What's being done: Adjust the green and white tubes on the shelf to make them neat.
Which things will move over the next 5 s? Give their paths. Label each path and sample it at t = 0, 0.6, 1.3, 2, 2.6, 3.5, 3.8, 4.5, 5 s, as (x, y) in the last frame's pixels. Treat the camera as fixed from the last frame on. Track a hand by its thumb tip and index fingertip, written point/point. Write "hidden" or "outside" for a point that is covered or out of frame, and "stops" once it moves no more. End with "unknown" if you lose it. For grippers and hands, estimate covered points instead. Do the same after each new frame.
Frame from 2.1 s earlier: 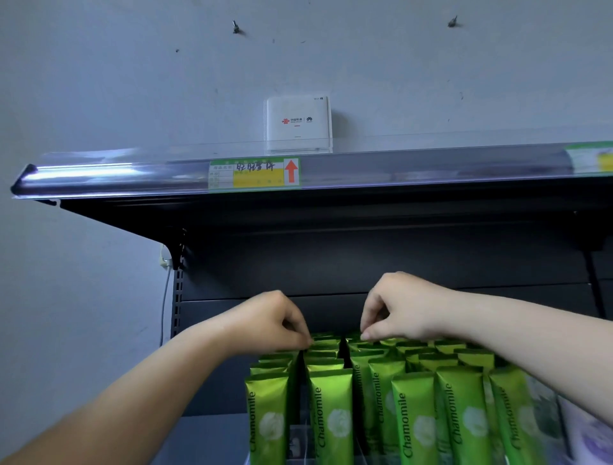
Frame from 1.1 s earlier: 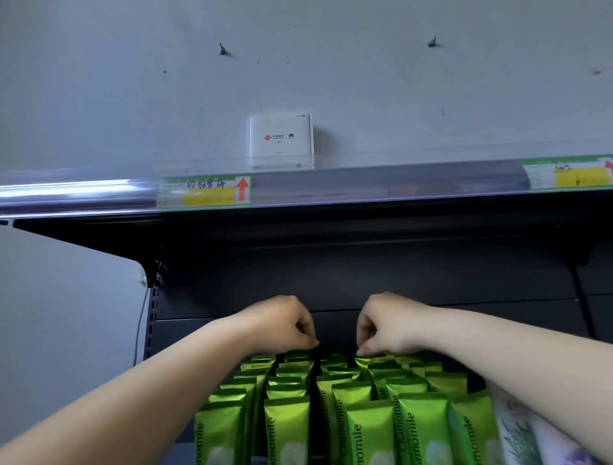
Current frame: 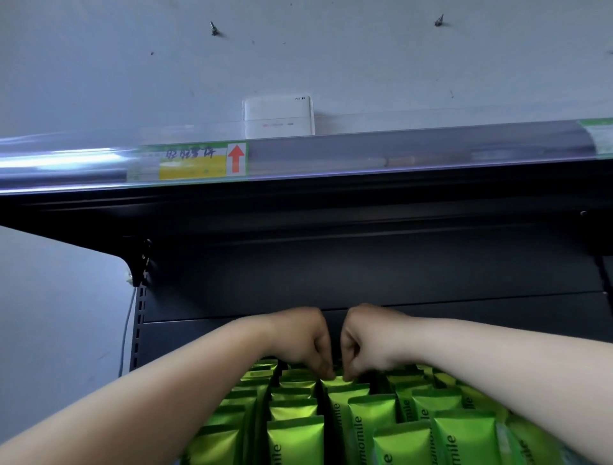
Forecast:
green Chamomile tube: (402, 446) (402, 446) (402, 446) (402, 446) (402, 446) outside outside outside outside
green Chamomile tube: (370, 418) (370, 418) (370, 418) (370, 418) (368, 443) outside outside hidden hidden
left hand: (336, 373)/(335, 368) (336, 347)/(331, 350) (320, 364)/(329, 364) (340, 367)/(338, 363) (362, 400)/(358, 393) (394, 414)/(379, 405) (382, 429)/(366, 432) (305, 364)/(313, 380) (305, 378)/(320, 405)
right hand: (339, 371)/(341, 364) (345, 349)/(344, 343) (341, 365)/(341, 359) (354, 392)/(357, 382) (373, 400)/(376, 394) (405, 443)/(403, 415) (378, 423)/(380, 420) (376, 390)/(375, 396) (496, 369)/(516, 407)

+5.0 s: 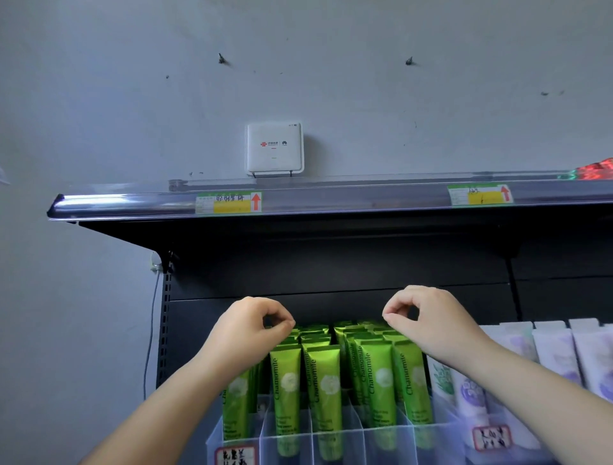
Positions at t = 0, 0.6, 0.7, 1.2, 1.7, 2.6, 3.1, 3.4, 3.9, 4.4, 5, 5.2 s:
green Chamomile tube: (380, 388) (380, 388) (380, 388) (378, 391) (375, 390) (362, 380) stops
green Chamomile tube: (414, 386) (414, 386) (414, 386) (414, 382) (415, 385) (424, 374) stops
left hand: (292, 320)/(299, 329) (358, 347)/(362, 352) (364, 338)/(368, 344) (378, 339)/(371, 333) (379, 339)/(380, 330) (362, 321)/(360, 324) (368, 341)/(368, 335) (363, 338)/(364, 335) (369, 337)/(359, 338) (351, 334)/(351, 333) stops
right hand: (385, 315)/(384, 327) (419, 353)/(425, 364) (426, 346)/(430, 355) (399, 336)/(395, 329) (406, 337)/(402, 339) (404, 315)/(404, 319) (394, 330)/(392, 330) (394, 332)/(392, 331) (390, 329)/(391, 330) (370, 329)/(369, 327) (370, 332)/(366, 333) (368, 331)/(368, 332)

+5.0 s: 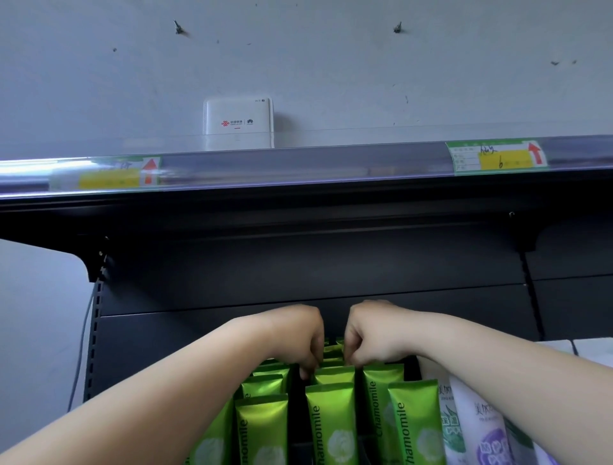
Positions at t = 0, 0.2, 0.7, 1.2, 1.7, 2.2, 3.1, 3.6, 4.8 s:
green Chamomile tube: (332, 425) (332, 425) (333, 436) (344, 430) (344, 443) (344, 443) (344, 443) (344, 443) hidden
white tube with purple label: (482, 424) (482, 424) (482, 424) (482, 424) (482, 424) (482, 424) (487, 429) (473, 438) (447, 412)
left hand: (317, 358)/(318, 365) (320, 358)/(319, 360) (330, 368)/(325, 375) (329, 384)/(329, 389) (287, 303)/(270, 316) (310, 323)/(290, 338) (467, 360)/(448, 343) (444, 362)/(441, 364) (494, 331)/(491, 326)
right hand: (344, 359)/(340, 358) (341, 357)/(342, 358) (324, 393)/(329, 380) (335, 381)/(337, 374) (388, 306)/(416, 319) (437, 302)/(476, 321) (483, 350)/(474, 345) (457, 354)/(464, 360) (524, 333)/(523, 336)

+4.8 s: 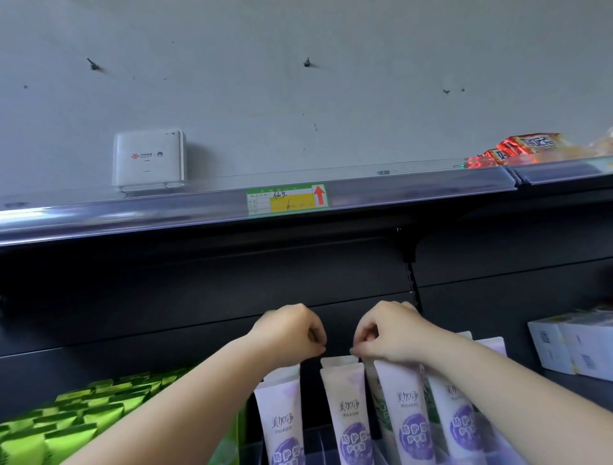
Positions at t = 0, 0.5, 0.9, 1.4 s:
white tube with green leaf print: (339, 361) (336, 362) (329, 375) (329, 376)
left hand: (325, 343)/(329, 338) (327, 358)/(324, 358) stops
right hand: (343, 344)/(349, 345) (339, 350)/(340, 352) (340, 345)/(337, 353) (344, 346)/(345, 352)

